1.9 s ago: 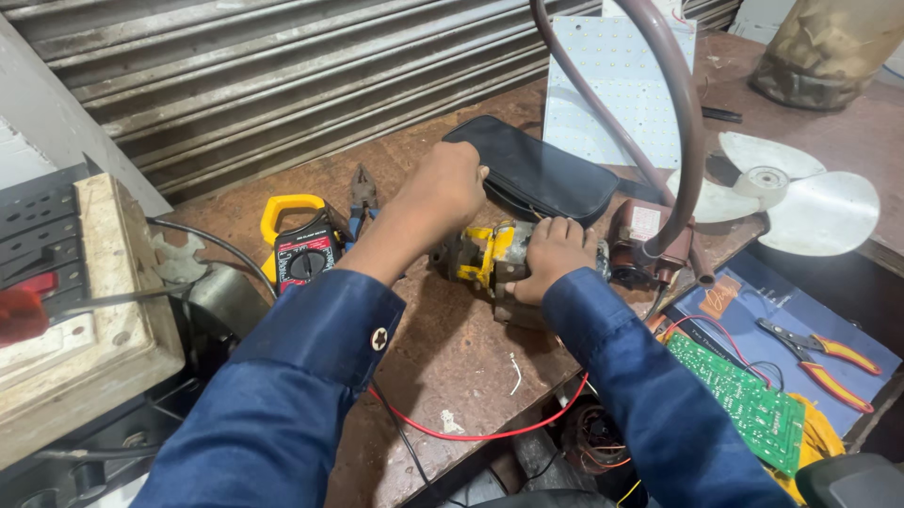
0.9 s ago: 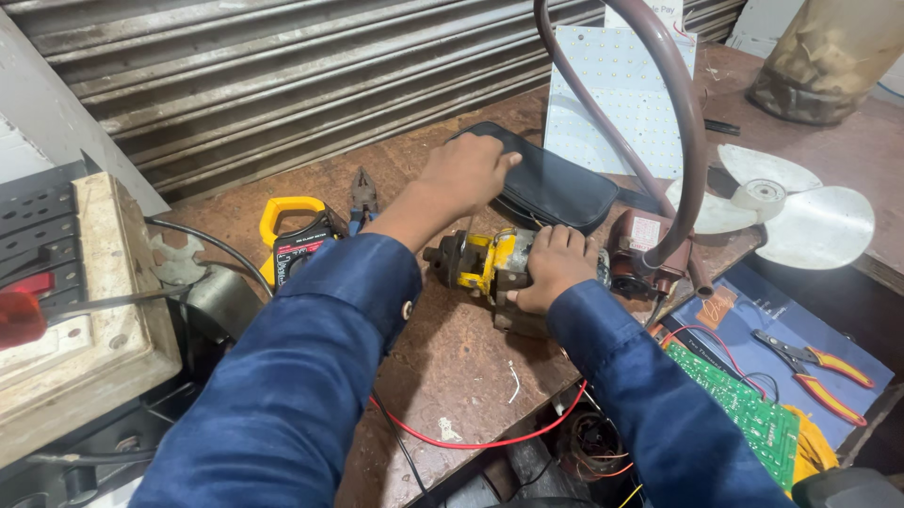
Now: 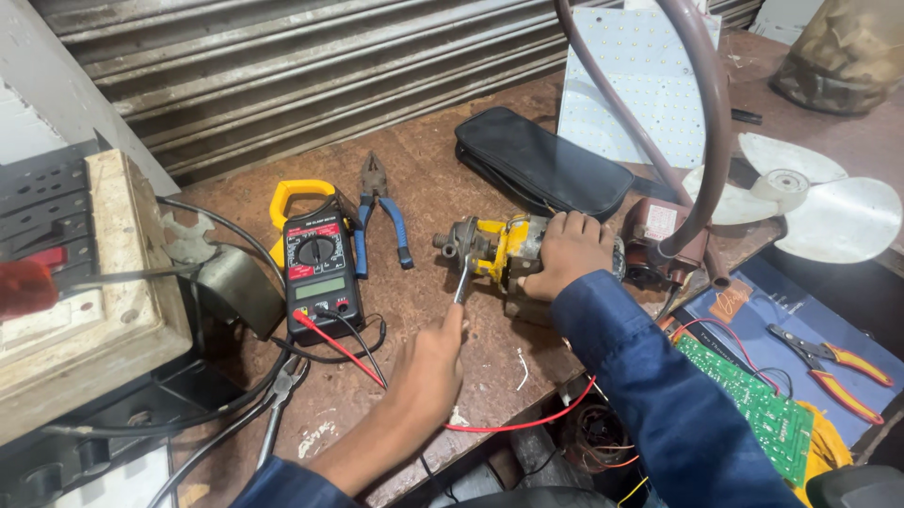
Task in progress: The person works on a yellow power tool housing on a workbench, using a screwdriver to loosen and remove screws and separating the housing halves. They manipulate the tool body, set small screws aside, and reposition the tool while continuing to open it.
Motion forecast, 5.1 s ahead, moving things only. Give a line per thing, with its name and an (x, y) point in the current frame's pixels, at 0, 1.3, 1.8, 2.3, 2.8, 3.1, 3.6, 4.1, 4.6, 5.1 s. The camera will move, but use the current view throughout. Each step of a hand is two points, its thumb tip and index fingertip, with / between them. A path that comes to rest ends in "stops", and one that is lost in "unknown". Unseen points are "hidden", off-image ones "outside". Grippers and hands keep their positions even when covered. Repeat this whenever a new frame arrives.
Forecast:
silver wrench: (460, 288) (472, 209) (470, 234) (469, 258) (467, 280) (469, 287) (464, 240) (471, 223) (476, 209) (479, 214)
left hand: (447, 345)/(452, 325) (503, 166)/(474, 165) (492, 172)/(496, 132) (511, 166)/(516, 139) (465, 340)/(468, 314) (469, 339)/(471, 323) (465, 255)/(453, 262) (490, 164)/(472, 169) (493, 161)/(483, 166) (504, 160)/(497, 154)

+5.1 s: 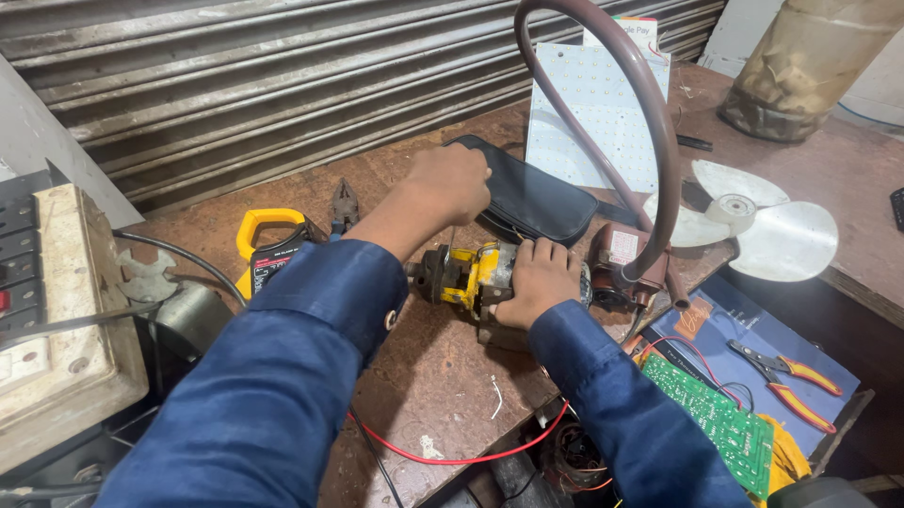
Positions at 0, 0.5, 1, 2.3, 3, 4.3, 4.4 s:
silver wrench: (452, 237) hidden hidden (439, 257) hidden hidden hidden
left hand: (475, 184)/(469, 178) (473, 201)/(472, 175) (464, 205)/(463, 179) (433, 273)/(427, 269) (445, 188)/(443, 166) (476, 194)/(469, 176) (475, 189)/(466, 170)

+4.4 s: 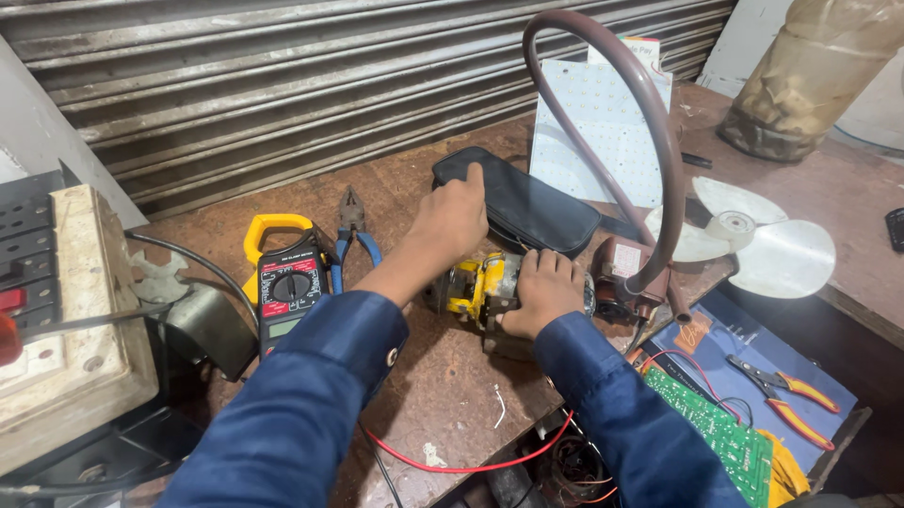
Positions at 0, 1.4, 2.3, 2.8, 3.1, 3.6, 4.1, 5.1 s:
yellow and grey motor pump: (503, 292) (499, 285) (502, 290) (505, 289) (509, 286) (517, 289) stops
silver wrench: hidden (427, 215) (436, 284) (441, 318) (448, 318) (438, 325) (397, 302) (398, 300)
left hand: (478, 199)/(470, 181) (438, 220)/(426, 209) (481, 200)/(475, 181) (440, 347)/(433, 331) (446, 372)/(442, 356) (441, 367)/(434, 345) (405, 336)/(398, 324) (409, 332)/(401, 327)
right hand: (503, 320)/(535, 252) (498, 313)/(534, 250) (498, 312)/(534, 251) (499, 319)/(512, 228) (480, 312)/(487, 255) (492, 279)/(479, 273) (474, 284)/(477, 268) (477, 285)/(475, 269)

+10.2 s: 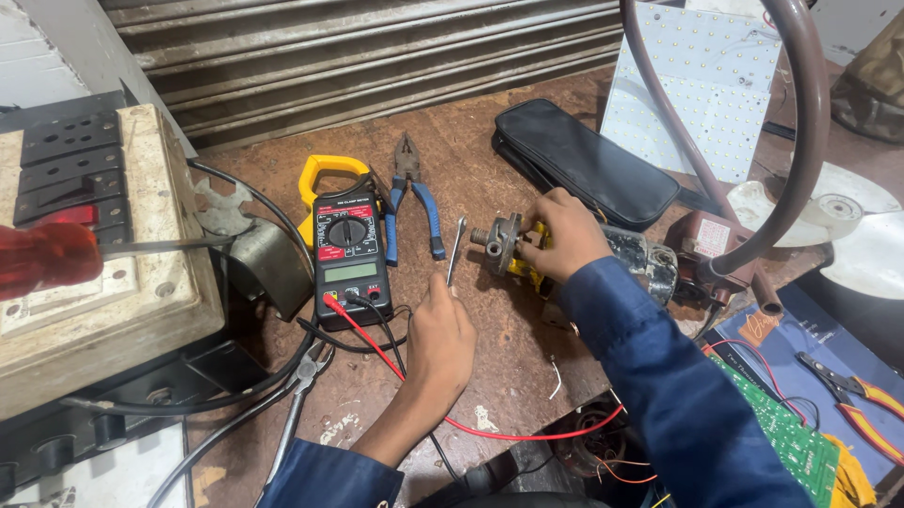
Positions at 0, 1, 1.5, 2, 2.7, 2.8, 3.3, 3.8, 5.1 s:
yellow and grey motor pump: (572, 260) (574, 259) (574, 260) (576, 260) (588, 267) (590, 266) (588, 266) (583, 265) (573, 264)
silver wrench: (453, 261) (464, 263) (462, 261) (454, 266) (461, 263) (461, 264) (468, 275) hidden (458, 285)
small bolt: hidden hidden hidden hidden hidden hidden (538, 237) (517, 259) hidden
left hand: (454, 296)/(448, 291) (455, 294)/(447, 299) (452, 294)/(444, 301) (446, 294)/(437, 297) (454, 308)/(446, 289) (455, 308)/(448, 288) (461, 305)/(452, 287) (510, 266)/(507, 255) (452, 265)/(442, 238)
right hand: (525, 249)/(533, 233) (522, 244)/(528, 234) (523, 259)/(531, 238) (542, 223)/(538, 220) (550, 249)/(558, 238) (556, 249)/(560, 242) (544, 240)/(547, 236) (529, 263)/(526, 251) (536, 266)/(562, 225)

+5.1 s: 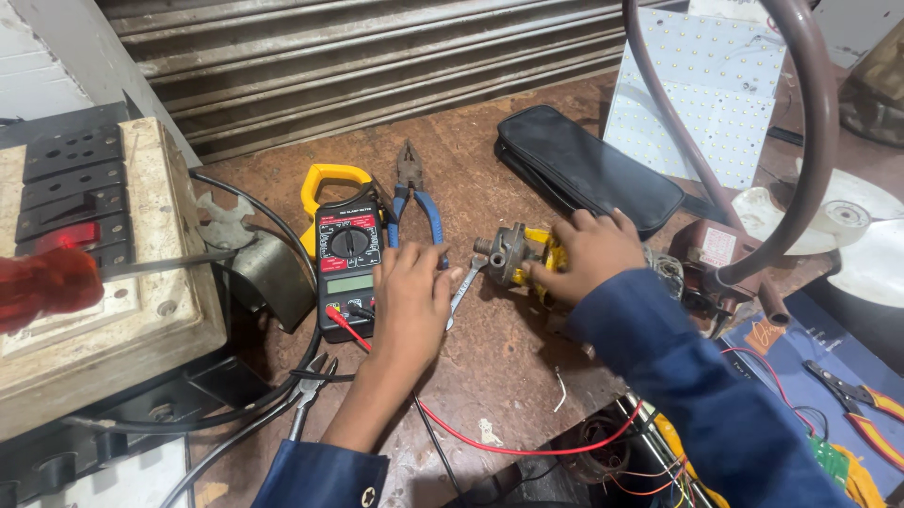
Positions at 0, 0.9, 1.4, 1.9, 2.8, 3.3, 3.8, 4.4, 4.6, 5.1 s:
yellow and grey motor pump: (576, 270) (582, 273) (581, 295) (573, 283) (566, 272) stops
silver wrench: (460, 292) hidden hidden hidden (464, 277) (439, 273) (449, 241) (446, 252) (470, 262) hidden
left hand: (455, 272)/(445, 245) (516, 293)/(484, 233) (524, 294)/(473, 232) (524, 277)/(459, 222) (453, 330)/(441, 307) (436, 290)/(426, 276) (458, 242)/(451, 246) (461, 254)/(450, 259) (479, 264)/(467, 276) (490, 249)/(481, 244)
right hand: (539, 272)/(565, 230) (577, 284)/(610, 260) (608, 233)/(625, 251) (537, 328)/(588, 214) (530, 286)/(580, 205) (528, 275)/(569, 203) (538, 251)/(550, 226) (522, 281)/(532, 227) (524, 282)/(535, 230) (520, 269)/(535, 231)

